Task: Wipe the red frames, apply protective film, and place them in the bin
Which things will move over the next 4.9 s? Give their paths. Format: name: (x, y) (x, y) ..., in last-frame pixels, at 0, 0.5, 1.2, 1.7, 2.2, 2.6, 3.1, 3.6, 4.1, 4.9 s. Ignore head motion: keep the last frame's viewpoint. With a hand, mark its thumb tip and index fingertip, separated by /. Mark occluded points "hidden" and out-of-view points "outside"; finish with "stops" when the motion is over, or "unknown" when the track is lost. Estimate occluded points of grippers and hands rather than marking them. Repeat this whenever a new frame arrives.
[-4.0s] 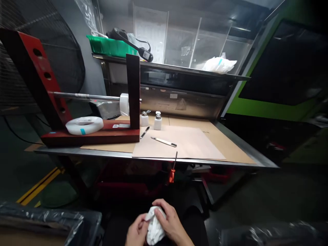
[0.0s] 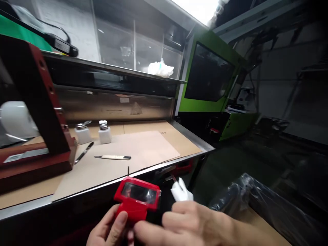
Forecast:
white wiping cloth: (181, 192) (122, 189) (127, 183) (114, 168) (115, 158) (115, 158) (104, 173) (106, 185) (105, 193) (121, 163)
red plastic frame: (137, 198) (79, 196) (42, 182) (55, 176) (73, 177) (79, 177) (75, 185) (78, 188) (84, 188) (57, 175)
right hand: outside/(147, 235) (101, 201)/(105, 196) (119, 168)/(127, 171) (93, 168)/(85, 167) (62, 190)/(26, 186) (84, 188)/(43, 186) (78, 176)/(72, 184) (74, 197)/(76, 209) (74, 206)/(63, 213) (101, 159)/(101, 161)

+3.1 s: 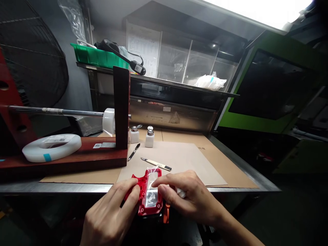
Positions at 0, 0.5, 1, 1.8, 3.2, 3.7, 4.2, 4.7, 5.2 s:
white wiping cloth: (179, 192) (179, 206) (179, 214) (188, 184) (203, 155) (205, 153) (205, 141) (223, 123) (252, 99)
red plastic frame: (149, 191) (149, 194) (151, 194) (136, 176) (146, 148) (153, 141) (155, 111) (195, 68) (225, 7)
left hand: (132, 202)/(145, 189) (132, 201)/(142, 192) (134, 201)/(143, 193) (144, 180)/(140, 181) (155, 155)/(152, 151) (154, 145)/(161, 144) (157, 118)/(163, 116) (195, 84)/(197, 84) (228, 24)/(223, 44)
right hand: (160, 188)/(151, 191) (156, 208)/(153, 219) (157, 218)/(144, 218) (171, 173)/(169, 174) (162, 158)/(159, 156) (165, 156)/(160, 154) (196, 111)/(188, 113) (247, 56)/(226, 91) outside/(272, 32)

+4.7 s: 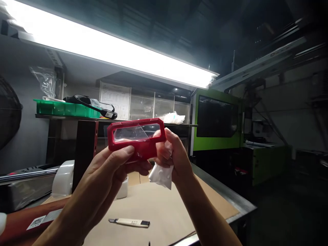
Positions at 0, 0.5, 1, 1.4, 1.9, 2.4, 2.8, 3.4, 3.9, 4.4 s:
white wiping cloth: (162, 172) (169, 157) (160, 158) (151, 154) (150, 153) (157, 153) (162, 154) (169, 160) (181, 165) (172, 175)
red plastic frame: (136, 137) (139, 117) (137, 105) (132, 92) (130, 95) (133, 104) (132, 111) (139, 122) (149, 136) (143, 168)
left hand: (136, 148)/(142, 144) (139, 127)/(146, 127) (136, 116)/(144, 108) (131, 102)/(142, 97) (132, 105)/(144, 101) (138, 116)/(145, 110) (138, 124)/(145, 119) (127, 121)/(141, 125) unknown
right hand: (165, 127)/(162, 147) (179, 106)/(168, 121) (157, 110)/(160, 124) (153, 101)/(154, 124) (150, 104)/(153, 124) (142, 117)/(150, 127) (149, 128)/(150, 129) (152, 132)/(158, 140) (168, 138)/(173, 144) (155, 175)/(161, 179)

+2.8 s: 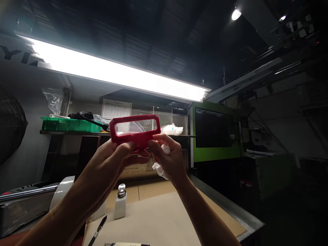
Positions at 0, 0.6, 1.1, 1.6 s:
white wiping cloth: (161, 166) (167, 172) (178, 176) (171, 187)
red plastic frame: (135, 130) (141, 138) (149, 150) (144, 181)
left hand: (140, 140)/(146, 135) (132, 138)/(142, 140) unknown
right hand: (150, 143)/(150, 144) (152, 146)/(158, 153) (166, 151)/(171, 156) (155, 187)/(161, 192)

